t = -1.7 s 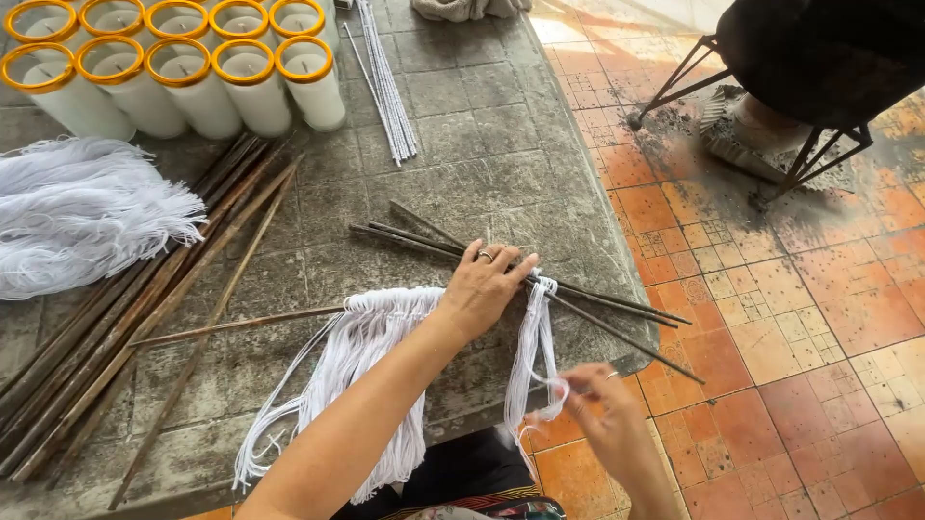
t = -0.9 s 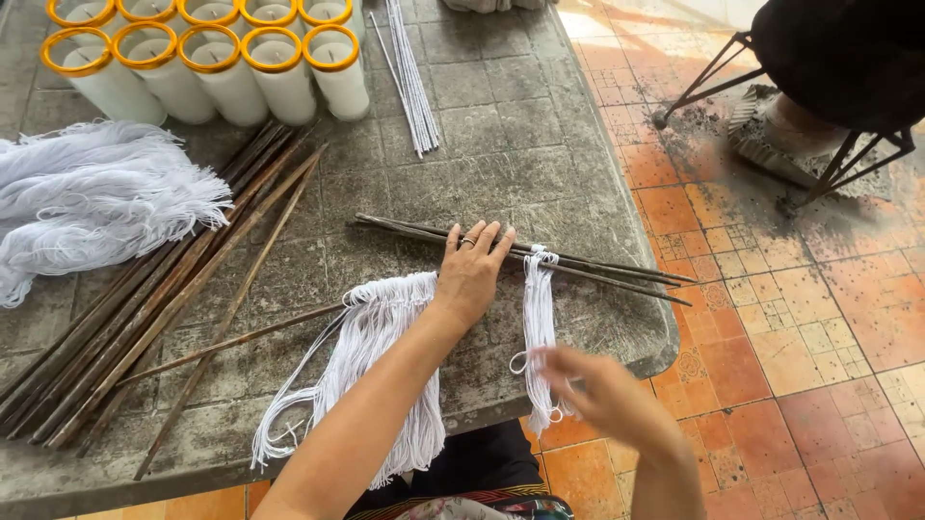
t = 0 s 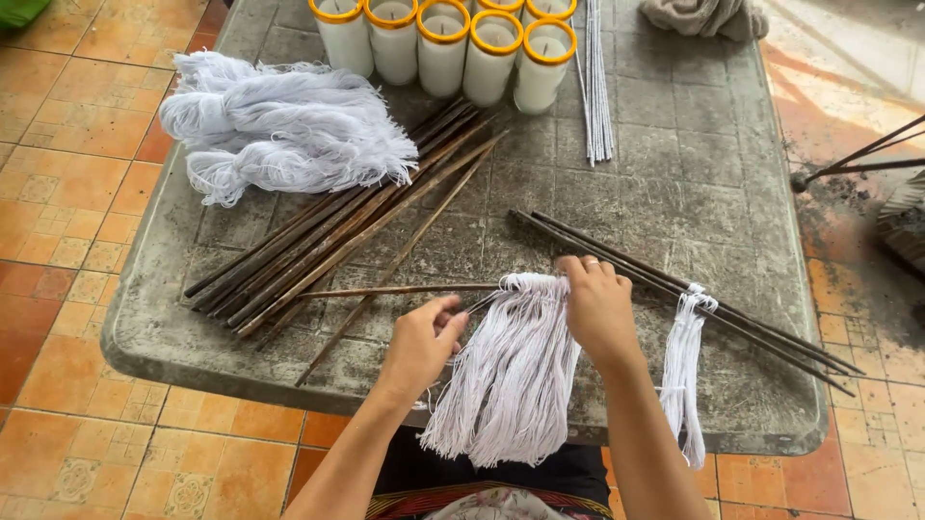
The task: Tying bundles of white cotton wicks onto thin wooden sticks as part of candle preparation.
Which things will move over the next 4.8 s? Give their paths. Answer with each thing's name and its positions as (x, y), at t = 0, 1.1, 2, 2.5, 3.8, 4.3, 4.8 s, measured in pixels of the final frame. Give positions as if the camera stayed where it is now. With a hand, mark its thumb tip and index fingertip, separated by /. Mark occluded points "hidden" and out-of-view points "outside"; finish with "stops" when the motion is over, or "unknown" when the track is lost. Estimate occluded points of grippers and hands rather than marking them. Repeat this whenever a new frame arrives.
wooden stick with large bundle of white wicks: (526, 325) (512, 319) (497, 321) stops
left hand: (465, 322)/(462, 306) (472, 374)/(455, 394) (398, 276)/(401, 246) (466, 296)/(459, 285) (442, 299)/(437, 295) (440, 293)/(437, 293) (433, 295)/(424, 284)
right hand: (578, 299)/(559, 268) (547, 282)/(532, 266) (467, 280)/(462, 268) (464, 289)/(457, 270) (446, 285)/(442, 266) stops

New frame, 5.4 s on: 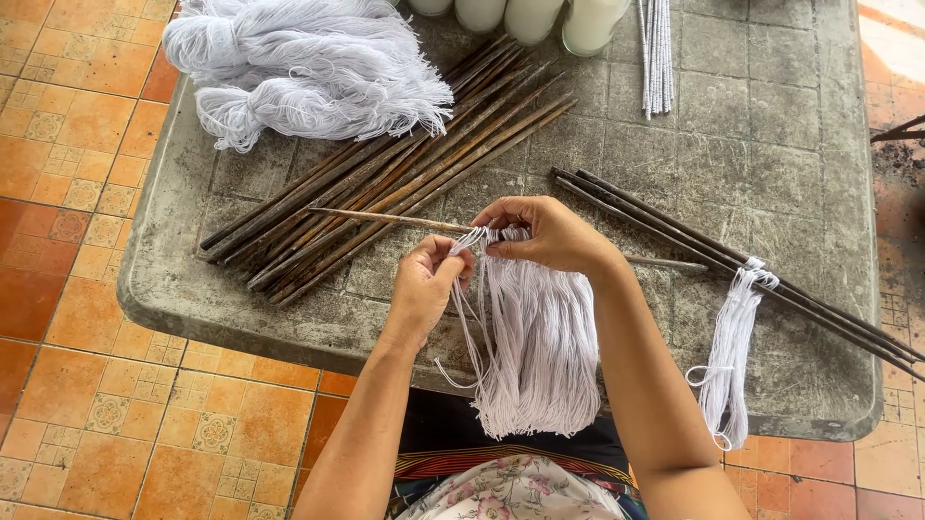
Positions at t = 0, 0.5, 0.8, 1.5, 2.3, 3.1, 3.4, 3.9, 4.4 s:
left hand: (469, 257)/(472, 253) (486, 268)/(476, 260) (475, 260)/(466, 256) (485, 269)/(478, 269) (487, 266)/(474, 257) (483, 266)/(472, 255) (500, 273)/(485, 259) (487, 265)/(481, 261) (492, 265)/(477, 254)
right hand: (482, 257)/(476, 226) (488, 255)/(477, 224) (492, 259)/(482, 228) (497, 252)/(483, 217) (496, 254)/(482, 219) (496, 253)/(486, 221) (492, 251)/(483, 219) (503, 252)/(490, 220) (501, 257)/(490, 223)

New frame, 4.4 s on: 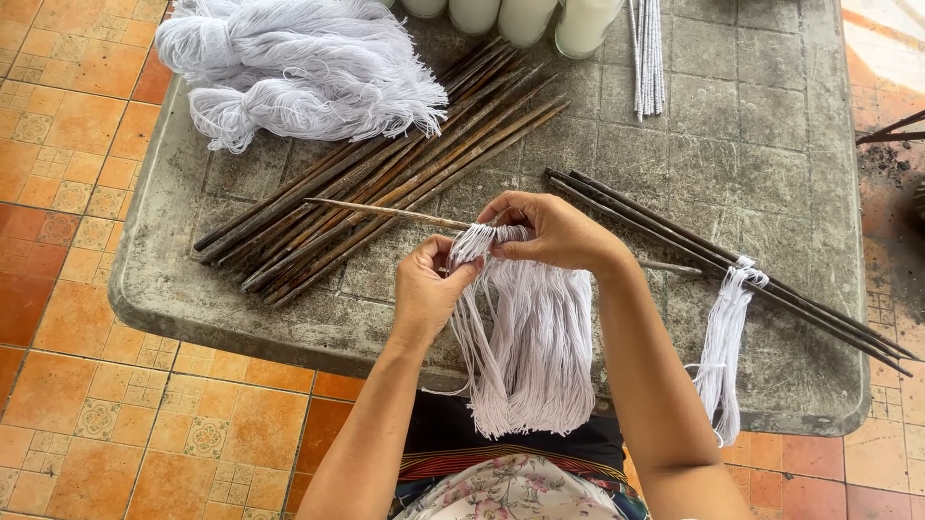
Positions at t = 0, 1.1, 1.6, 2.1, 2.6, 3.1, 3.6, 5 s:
thin brown wooden stick: (421, 201) (421, 201) (421, 201) (420, 224) (205, 349) (192, 317) (274, 296) (291, 261)
small bundle of white wicks: hidden (463, 302) (453, 315) (456, 316) (472, 305) (468, 306) (476, 305) (398, 167)
left hand: (484, 266)/(469, 255) (461, 269)/(483, 287) (420, 237)/(431, 202) (455, 211)/(449, 199) (288, 324)/(292, 295) (306, 285)/(302, 278) (342, 287)/(348, 261) (377, 188)/(398, 186)
right hand: (492, 257)/(481, 224) (484, 250)/(475, 234) (481, 257)/(466, 239) (484, 258)/(472, 241) (502, 242)/(489, 223) (509, 248)/(491, 227) (504, 245)/(488, 224) (455, 253)/(451, 213)

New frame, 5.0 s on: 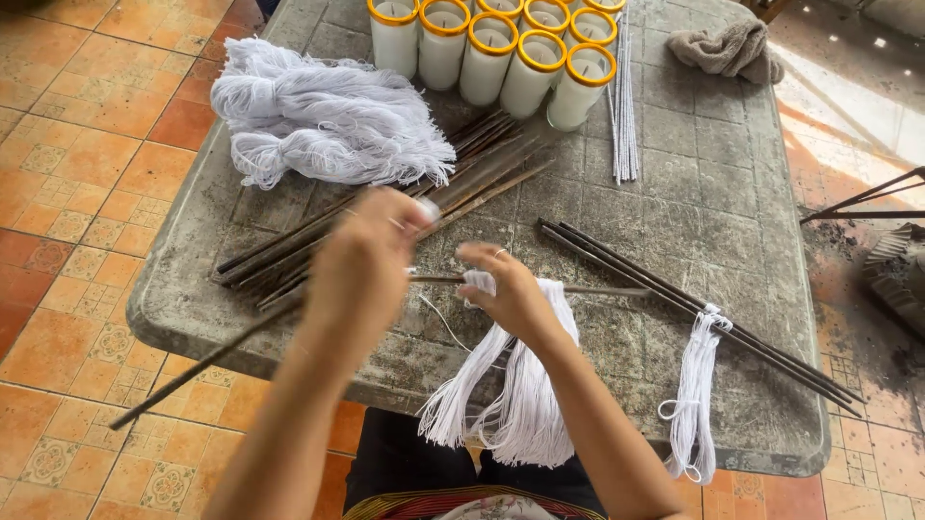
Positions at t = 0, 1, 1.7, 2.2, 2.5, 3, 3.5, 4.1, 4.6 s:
wooden stick with large bundle of white wicks: (529, 341) (554, 332) (554, 332) (554, 332) (554, 332) (554, 332) (535, 336) (495, 334) (523, 349)
thin brown wooden stick: (325, 286) (704, 316) stops
small bundle of white wicks: (422, 214) (645, 404) (681, 398) (691, 395) (685, 413) (669, 388) stops
left hand: (403, 229)/(422, 229) (709, 325)/(728, 333) (674, 470)/(677, 456) (686, 448)/(684, 441) (701, 417)/(697, 414) (677, 491)/(677, 496) (467, 324)/(467, 325) (360, 278)/(381, 296) (458, 282)/(481, 273)
right hand: (458, 293)/(456, 258) (635, 512)/outside (683, 350)/(708, 310) (686, 344)/(706, 309) (687, 341)/(706, 309) (690, 344)/(705, 308) (530, 313)/(529, 274) (526, 323)/(534, 287) (491, 315)/(492, 291)

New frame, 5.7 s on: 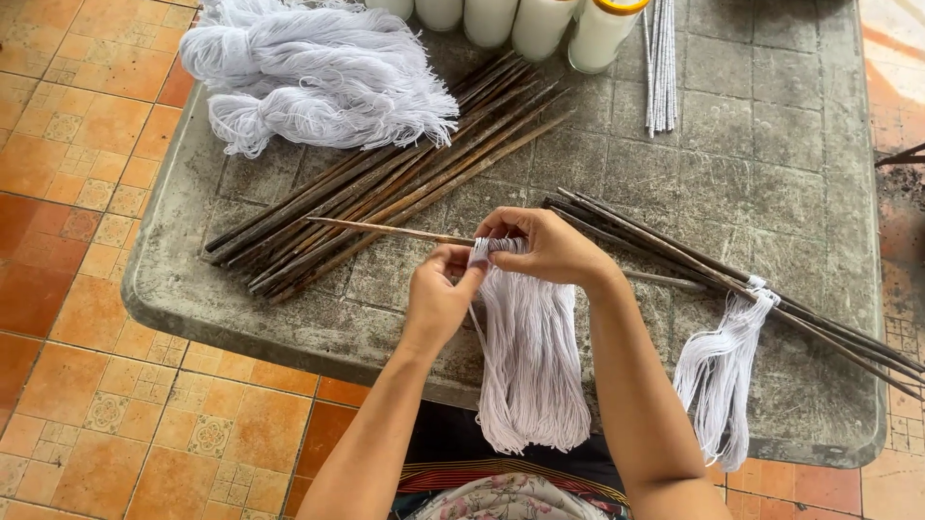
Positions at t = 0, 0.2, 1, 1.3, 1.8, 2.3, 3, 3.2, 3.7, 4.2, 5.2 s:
left hand: (485, 269)/(479, 263) (480, 265)/(469, 255) (492, 272)/(482, 260) (478, 289)/(493, 303) (469, 321)/(447, 315) (473, 273)/(469, 263) (477, 264)/(472, 259) (464, 259)/(462, 256) (472, 264)/(466, 264) (474, 260)/(469, 261) (493, 275)/(478, 264)
right hand: (492, 261)/(482, 242) (499, 262)/(487, 242) (496, 263)/(487, 232) (493, 263)/(486, 242) (473, 254)/(466, 227) (468, 259)/(465, 232) (481, 257)/(470, 228) (483, 257)/(474, 227) (486, 260)/(477, 220) stops

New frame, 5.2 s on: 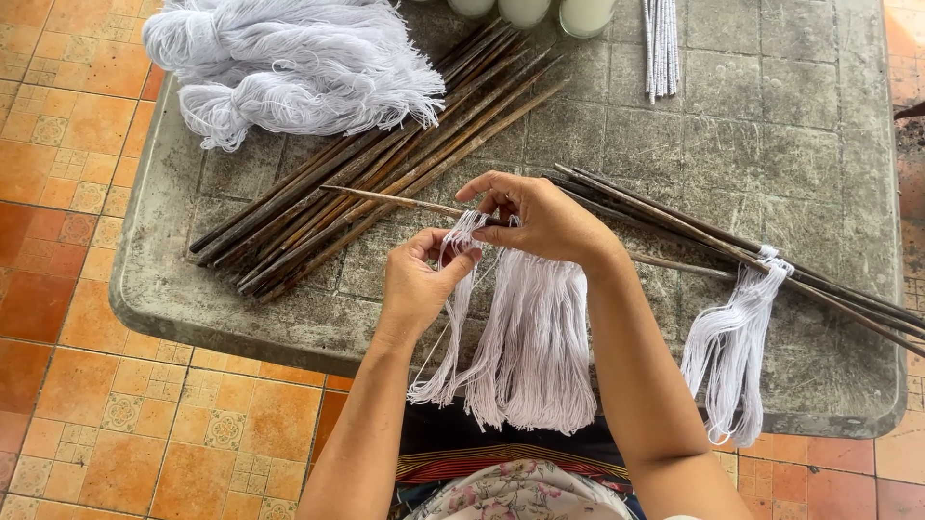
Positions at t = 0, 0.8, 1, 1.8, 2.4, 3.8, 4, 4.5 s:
left hand: (481, 258)/(465, 247) (464, 248)/(458, 247) (461, 249)/(449, 246) (474, 262)/(468, 254) (454, 234)/(462, 238) (454, 336)/(439, 343) (449, 261)/(441, 241) (460, 255)/(449, 242)

